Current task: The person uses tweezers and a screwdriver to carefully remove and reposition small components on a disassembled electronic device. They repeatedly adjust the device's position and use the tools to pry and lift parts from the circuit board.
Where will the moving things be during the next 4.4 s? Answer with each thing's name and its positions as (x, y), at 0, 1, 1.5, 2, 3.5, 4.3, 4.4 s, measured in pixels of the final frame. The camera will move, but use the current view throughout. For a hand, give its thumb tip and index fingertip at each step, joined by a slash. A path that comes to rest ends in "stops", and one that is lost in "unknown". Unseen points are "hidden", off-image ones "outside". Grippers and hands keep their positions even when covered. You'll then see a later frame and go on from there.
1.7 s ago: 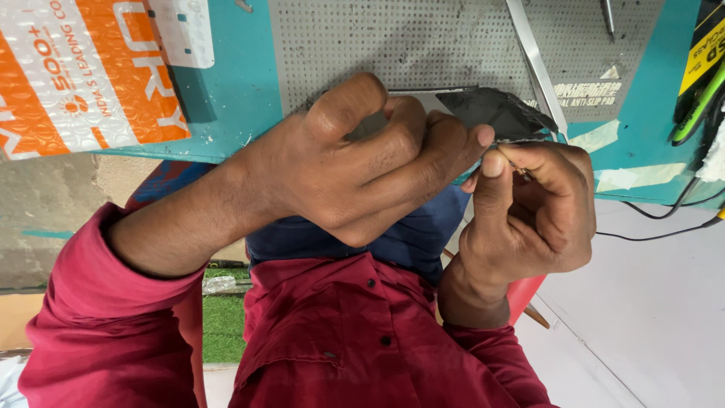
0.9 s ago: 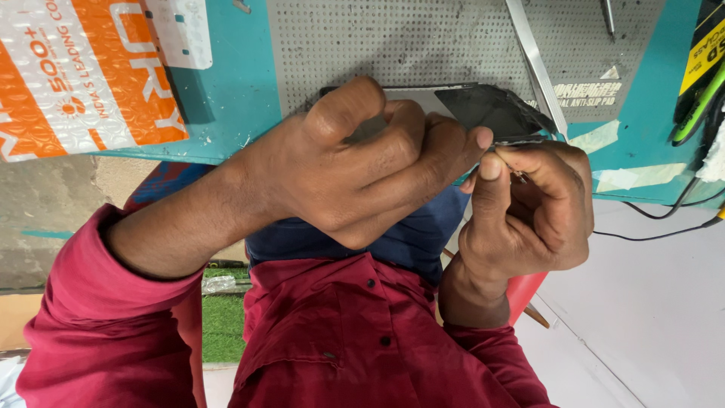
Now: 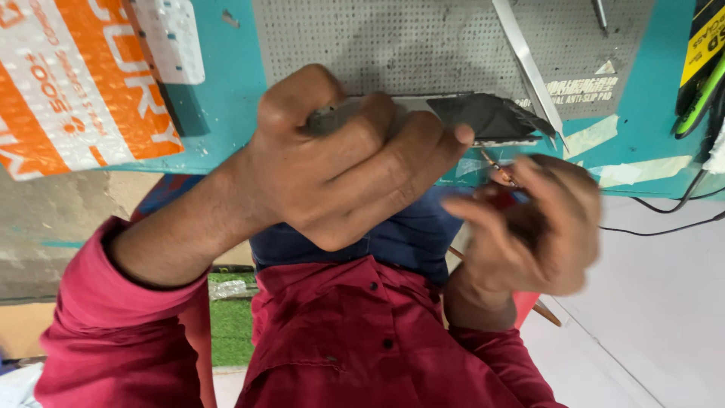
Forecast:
silver tweezers: (523, 57) (671, 166) (598, 248) (597, 252) (572, 267) (585, 231) (584, 231)
left hand: (405, 131)/(444, 121) (469, 136)/(490, 123) (458, 143)/(475, 124) (450, 149)/(469, 133) (447, 145)/(465, 138) (446, 135)/(465, 134) (448, 136)/(468, 135)
right hand: (520, 169)/(540, 162) (628, 173)/(625, 159) (513, 208)/(576, 225) (527, 192)/(597, 188) (509, 214)/(531, 206) (521, 198)/(548, 204) (520, 194)/(548, 200)

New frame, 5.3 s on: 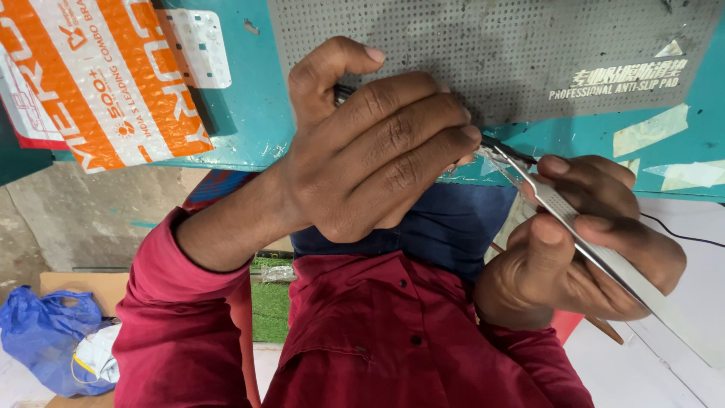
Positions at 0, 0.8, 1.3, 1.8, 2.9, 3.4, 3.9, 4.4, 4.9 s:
silver tweezers: (612, 258) (619, 255) (638, 262) (666, 219) (660, 160) (623, 239) (527, 308) (707, 164) (690, 120)
left hand: (458, 141)/(474, 134) (457, 145)/(471, 133) (457, 144)/(474, 137) (433, 144)/(461, 136) (433, 141)/(460, 127) (443, 147)/(466, 132) (434, 150)/(457, 134) (436, 154)/(455, 144) (435, 150)/(455, 142)
right hand: (555, 213)/(608, 218) (550, 208)/(591, 205) (518, 258)/(542, 187) (508, 228)/(581, 158) (598, 131)/(614, 146) (578, 196)/(624, 213) (486, 229)/(507, 246) (539, 187)/(568, 172) (580, 128)/(620, 120)

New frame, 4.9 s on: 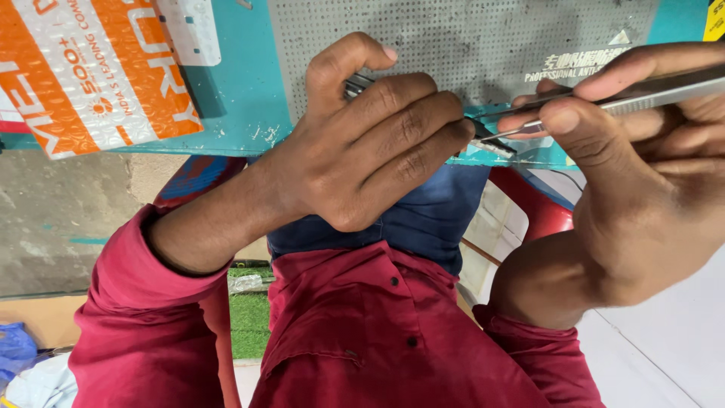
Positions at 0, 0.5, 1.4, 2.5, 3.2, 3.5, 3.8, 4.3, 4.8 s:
black disassembled smartphone: (431, 119) (433, 116) (422, 121) (433, 119) (436, 103) (440, 100) (439, 97) (437, 97) (431, 96)
silver tweezers: (651, 95) (558, 271) (634, 172) (603, 220) (583, 255) (582, 243) (555, 267) (561, 268) (562, 258)
left hand: (437, 132)/(456, 122) (433, 130)/(457, 119) (424, 140)/(445, 126) (435, 135)/(459, 119) (443, 128)/(467, 109) (451, 126)/(473, 109) (450, 130)/(472, 113) (450, 130)/(473, 116) (445, 126)/(470, 113)
right hand: (562, 108)/(595, 100) (482, 187)/(506, 196) (536, 149)/(563, 161) (573, 167)/(616, 163) (569, 259)/(587, 222) (532, 215)/(580, 193) (550, 247)/(504, 207) (534, 235)/(496, 215) (577, 245)/(535, 208)

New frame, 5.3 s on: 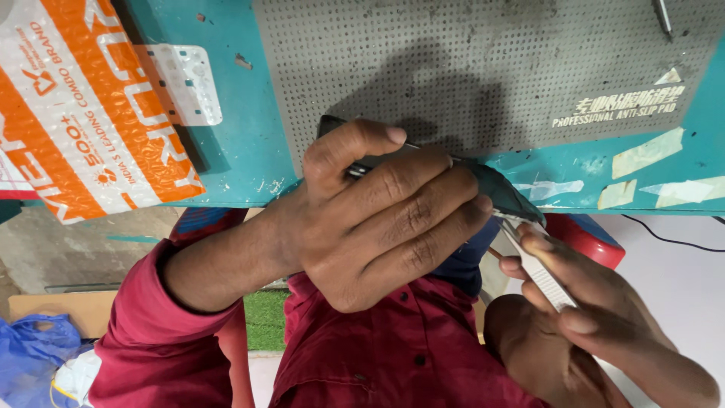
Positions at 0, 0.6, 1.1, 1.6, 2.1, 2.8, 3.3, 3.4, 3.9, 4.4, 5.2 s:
black disassembled smartphone: (435, 175) (432, 177) (435, 176) (437, 172) (446, 176) (446, 194) (457, 192) (458, 188) (463, 184) stops
silver tweezers: (580, 323) (572, 318) (582, 311) (591, 311) (583, 297) outside outside outside (709, 46) (714, 54) (706, 58)
left hand: (453, 214)/(484, 199) (452, 221)/(480, 203) (460, 214)/(482, 204) (453, 214)/(483, 200) (452, 215)/(486, 196) (465, 218)/(475, 213) (472, 216)/(492, 207) (471, 215)/(489, 204) (468, 200)/(491, 200) (471, 195)/(488, 200) (467, 194)/(481, 197)
right hand: (561, 305)/(532, 246) (536, 316)/(562, 298) (483, 217)/(500, 185) (510, 245)/(557, 276) (523, 241)/(560, 268) (718, 266)/(706, 233) (678, 142)/(710, 117) (673, 134)/(704, 107) (675, 105)/(687, 82) (681, 106)/(691, 81) (679, 97)/(662, 109)

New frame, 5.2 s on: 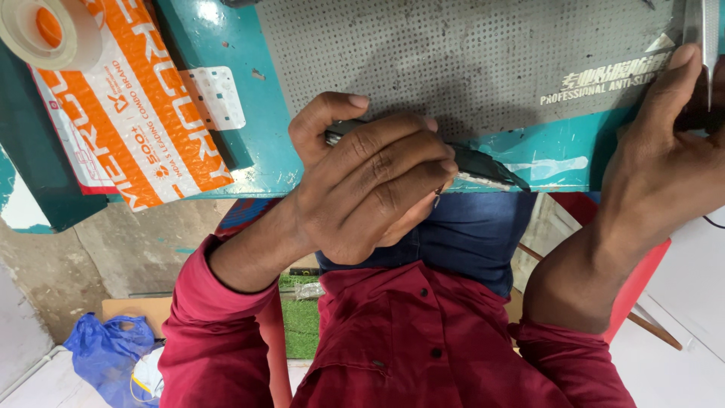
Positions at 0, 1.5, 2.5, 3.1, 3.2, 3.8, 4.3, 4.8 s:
black disassembled smartphone: (426, 155) (403, 147) (415, 148) (413, 157) (411, 160) (405, 157) (400, 156) (397, 159)
silver tweezers: (705, 25) (688, 3) stops
small scalpel blade: hidden hidden (641, 93) (615, 91) (595, 108) (467, 215) (460, 208) (443, 209)
small metal ejector pin: (437, 198) (397, 190) (423, 196) hidden hidden hidden hidden hidden
left hand: (434, 167)/(441, 166) (406, 167)/(407, 157) (423, 160)/(431, 157) (435, 170)/(437, 166) (430, 170)/(432, 169) (425, 182)/(431, 172) (419, 183)/(434, 173) (415, 181)/(429, 172)
right hand: (683, 68)/(671, 83) outside (613, 118)/(647, 105) (639, 98)/(648, 93) (656, 126)/(655, 129) (485, 237)/(500, 245) (478, 240)/(497, 243) (467, 227)/(484, 231)

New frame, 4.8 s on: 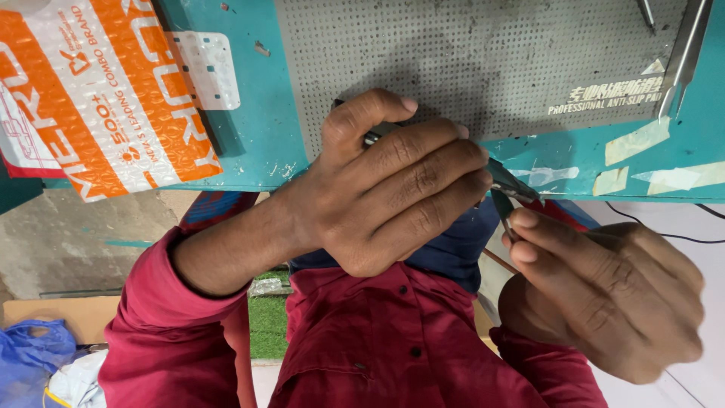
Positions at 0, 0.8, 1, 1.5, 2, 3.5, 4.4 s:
black disassembled smartphone: (446, 160) (435, 152) (437, 153) (440, 152) (441, 157) (457, 154) (468, 169)
small scalpel blade: (505, 215) (489, 205) (492, 204) (486, 201) (484, 205) (647, 63) (647, 63)
left hand: (465, 184)/(483, 176) (451, 173)/(469, 165) (456, 174)/(470, 167) (458, 185)/(478, 167) (456, 178)/(474, 170) (472, 179)/(487, 170) (467, 218)/(480, 204)
right hand: (501, 233)/(526, 238) (504, 220)/(507, 240) (501, 221)/(505, 241) (488, 224)/(488, 225) (485, 214)/(489, 228) (542, 171)/(576, 157) (454, 210)/(486, 190)

